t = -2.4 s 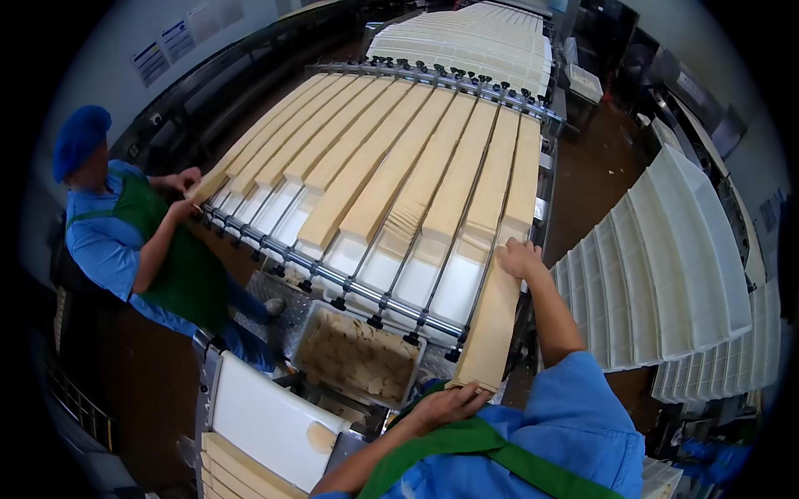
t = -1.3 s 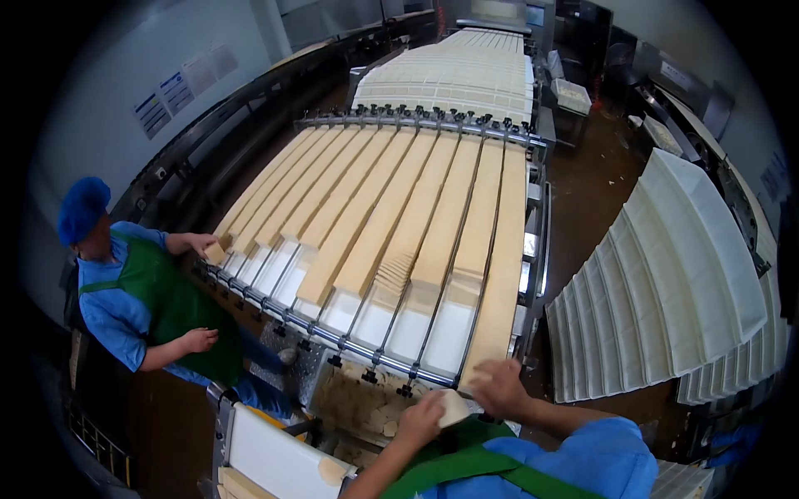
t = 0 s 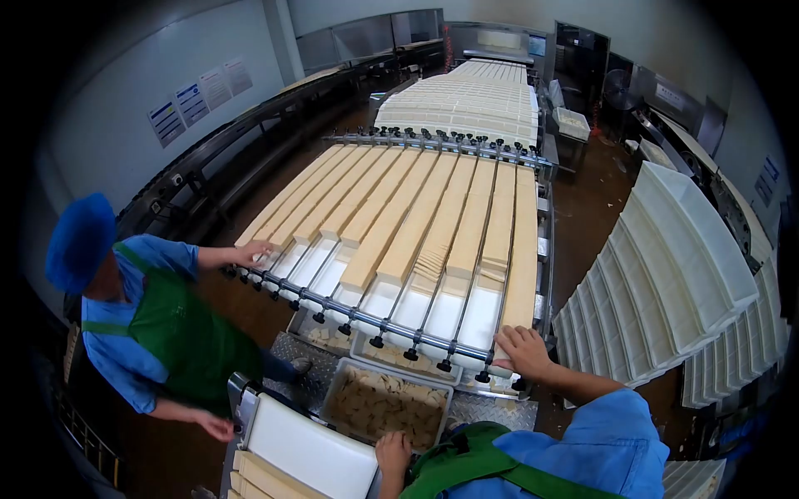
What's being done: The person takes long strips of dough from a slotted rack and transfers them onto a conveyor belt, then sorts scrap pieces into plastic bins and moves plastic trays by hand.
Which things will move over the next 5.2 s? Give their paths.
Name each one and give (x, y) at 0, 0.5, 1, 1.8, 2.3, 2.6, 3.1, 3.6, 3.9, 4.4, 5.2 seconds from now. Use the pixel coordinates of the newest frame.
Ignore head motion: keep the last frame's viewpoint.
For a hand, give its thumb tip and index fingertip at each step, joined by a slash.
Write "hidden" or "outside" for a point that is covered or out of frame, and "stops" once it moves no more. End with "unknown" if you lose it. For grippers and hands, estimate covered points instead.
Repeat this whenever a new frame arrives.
long stack of dough strips: hidden hidden hidden outside (287, 494) (295, 475) (365, 389) (474, 341) (478, 326) (484, 300) (486, 278)
left hand: (405, 437)/(404, 436) (406, 440)/(405, 437) (408, 442)/(408, 436) outside outside outside (365, 448)/(332, 436) (451, 411)/(468, 392) (460, 391)/(475, 371) (467, 362)/(478, 348) (403, 442)/(403, 435)
right hand: (496, 364)/(497, 336) (495, 361)/(502, 332) (498, 353)/(506, 322) (313, 488)/(297, 482) (247, 485)/(235, 467) (259, 460)/(252, 432) (368, 337)/(390, 310) (480, 281)/(488, 278) (485, 268)/(492, 262) (472, 292)/(470, 280) (460, 354)/(454, 344)

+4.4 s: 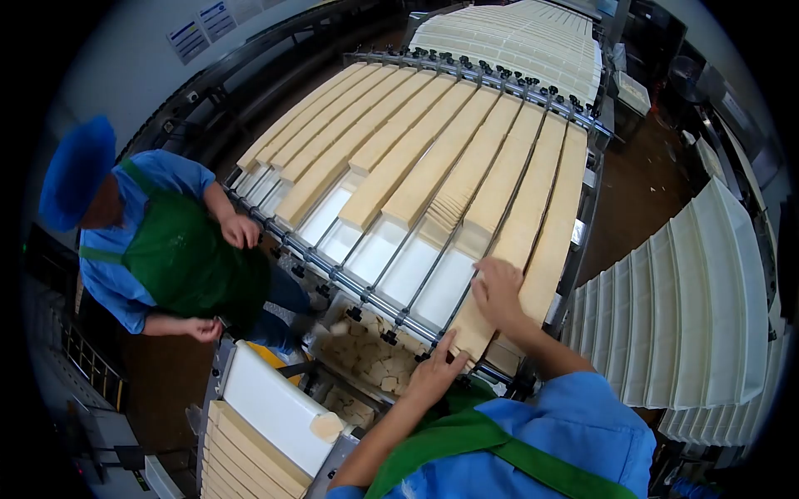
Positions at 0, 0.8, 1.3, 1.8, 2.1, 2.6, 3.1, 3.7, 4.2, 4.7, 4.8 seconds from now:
long stack of dough strips: (489, 293) (495, 268) stops
long stack of dough strips: hidden hidden hidden (243, 465) (248, 460) (245, 455) (251, 439) (328, 370) (421, 315) (442, 281) (442, 278)
left hand: (448, 367)/(465, 354) (367, 421)/(368, 414) (374, 421)/(372, 415) (321, 465)/(317, 460) (306, 485)/(290, 496) (298, 474)/(279, 483) (302, 471)/(275, 472) (329, 421)/(295, 404) (405, 390)/(372, 361) (428, 345)/(410, 317) (426, 342)/(412, 315)
right hand: (475, 284)/(477, 268) (442, 356)/(439, 342) (442, 346)/(443, 317) (458, 324)/(463, 298) (385, 353)/(379, 327) (228, 432)/(217, 412) (228, 405)/(223, 377) (367, 304)/(398, 280) (454, 239)/(472, 238) (463, 240)/(474, 222) (451, 249)/(461, 229)

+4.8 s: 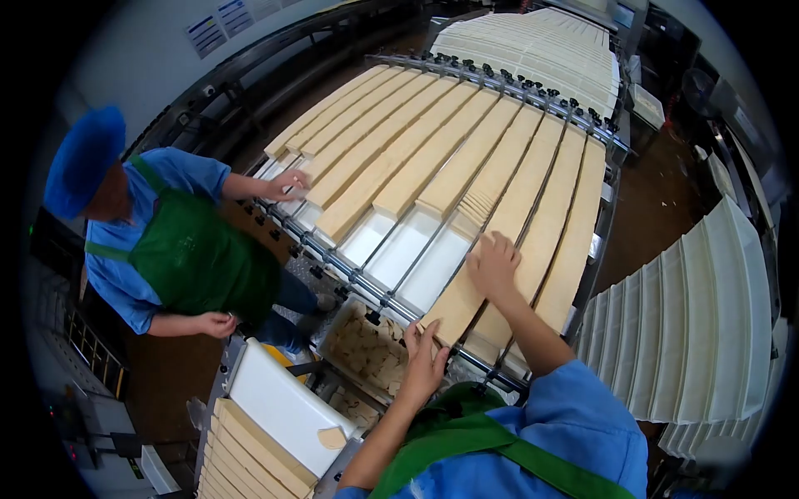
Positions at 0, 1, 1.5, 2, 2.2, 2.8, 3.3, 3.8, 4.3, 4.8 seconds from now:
long stack of dough strips: hidden hidden (252, 460) (256, 455) (255, 453) (247, 451) (255, 446) (275, 409) (378, 329) (423, 280)
left hand: (447, 350)/(434, 323) (366, 425)/(360, 412) (336, 471)/(330, 463) (313, 485)/(293, 495) (312, 482)/(290, 492) (303, 476)/(284, 484) (305, 475)/(282, 481) (305, 456)/(277, 456) (346, 391)/(314, 371) (396, 350)/(371, 322)
right hand: (473, 258)/(484, 238) (421, 333)/(418, 320) (423, 325)/(428, 298) (427, 320)/(439, 293) (432, 313)/(452, 289) (284, 400)/(274, 376) (224, 427)/(218, 406) (255, 382)/(264, 350) (423, 260)/(447, 251) (456, 215)/(472, 209)

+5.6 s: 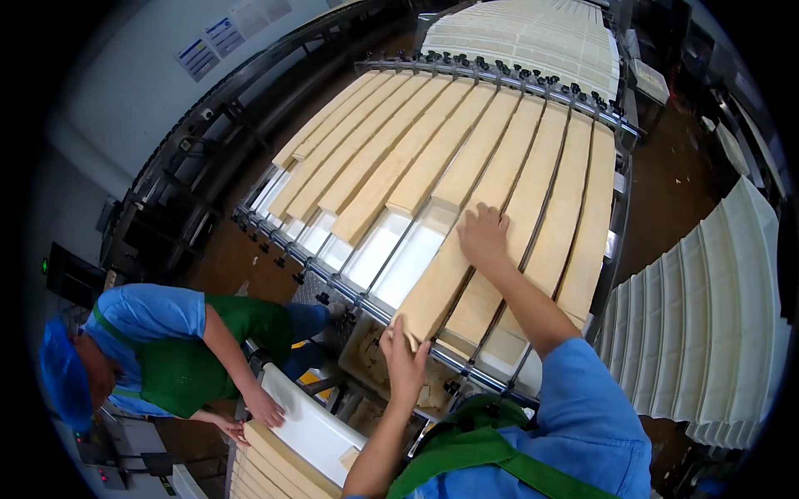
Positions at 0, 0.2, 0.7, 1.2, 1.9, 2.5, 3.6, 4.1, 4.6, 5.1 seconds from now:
long stack of dough strips: (441, 281) (451, 264) (445, 261) (445, 261) (445, 261) (445, 261) hidden hidden hidden hidden
long stack of dough strips: hidden hidden (263, 479) (269, 484) (267, 479) (276, 452) (380, 288) (403, 253) (410, 247) (410, 247)
square dough scrap: hidden hidden hidden (356, 464) (356, 464) (356, 464) (356, 464) (356, 464) (356, 464) (375, 439)
left hand: (425, 343)/(399, 317) (422, 337)/(400, 309) (364, 396)/(344, 380) (330, 490)/outside (331, 490)/(311, 497) (331, 487)/(305, 481) (350, 351)/(317, 329) (368, 323)/(351, 298) (352, 395)/(335, 383) (337, 470)/(323, 463)
right hand: (461, 228)/(472, 211) (413, 292)/(407, 273) (406, 317)/(407, 312) (359, 390)/(354, 384) (249, 450)/(239, 433) (266, 421)/(266, 391) (416, 221)/(436, 210) (367, 302)/(361, 287) (375, 307)/(370, 306) (368, 336)/(364, 329)

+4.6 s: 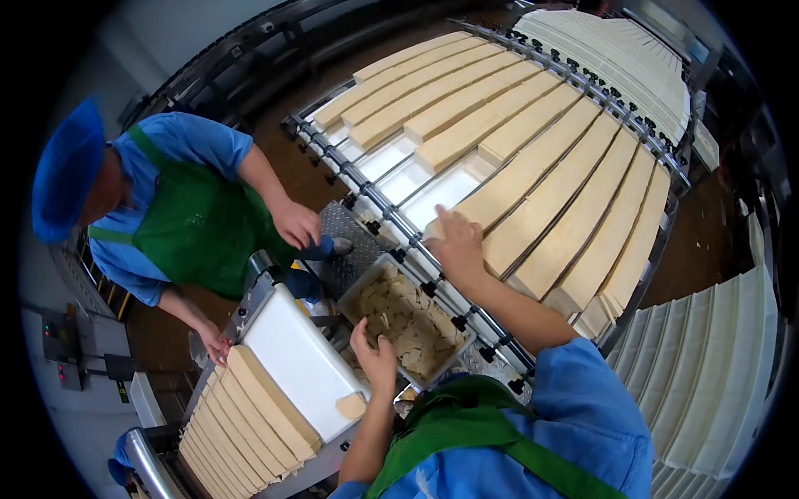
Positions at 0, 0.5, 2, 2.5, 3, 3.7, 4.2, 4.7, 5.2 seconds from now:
long stack of dough strips: hidden hidden (251, 410) (286, 366) (378, 239) (435, 189) (451, 172) (444, 196) (444, 196)
square dough scrap: (352, 405) (374, 390) hidden hidden hidden hidden hidden hidden hidden
left hand: (380, 338)/(365, 320) (338, 418)/(325, 407) (307, 444)/(279, 441) (306, 410)/(277, 400) (352, 297)/(319, 273) (389, 247)/(366, 215) (395, 234)/(386, 207) (385, 330)/(375, 313) (384, 388)/(386, 380)
right hand: (437, 250)/(431, 248) (421, 278)/(418, 270) (241, 364)/(242, 339) (304, 309)/(331, 284) (433, 173)/(459, 170) (479, 154)/(489, 152) (406, 197)/(406, 179) (392, 225)/(386, 221) (396, 219)/(397, 213)

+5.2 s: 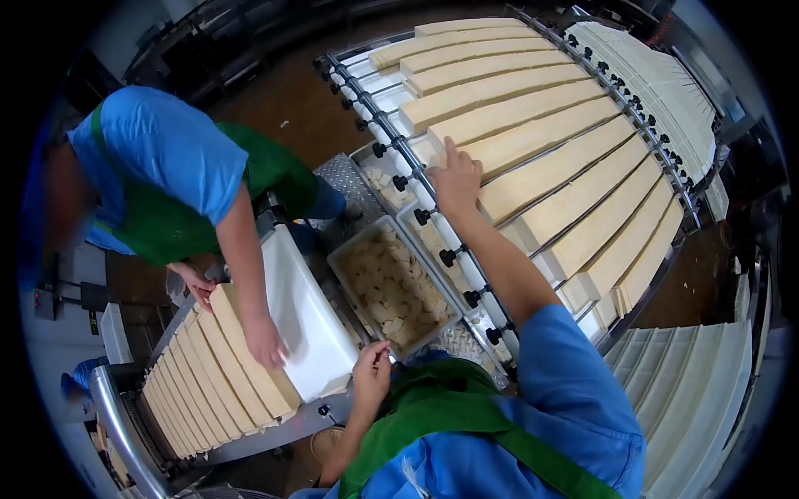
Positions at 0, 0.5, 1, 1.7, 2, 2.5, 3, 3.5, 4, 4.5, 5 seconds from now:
long stack of dough strips: hidden (224, 369) (231, 366) (232, 361) (249, 341) (374, 309) (574, 380) (597, 357) (606, 350) (618, 336) (623, 329)
left hand: (385, 353)/(388, 344) (329, 397)/(327, 389) (284, 406)/(257, 411) (285, 398)/(255, 399) (291, 395)/(258, 381) (339, 363)/(312, 336) (494, 434)/(513, 440) (522, 423)/(536, 420) (535, 393)/(556, 393) stops
right hand: (430, 178)/(432, 173) (413, 212)/(406, 207) (280, 348)/(271, 344) (207, 322)/(206, 298) (239, 294)/(251, 263) (425, 257)/(469, 242) (605, 317)/(605, 318) (609, 303)/(617, 298) (599, 296)/(607, 287) (537, 282)/(536, 281) (546, 273)/(546, 268)

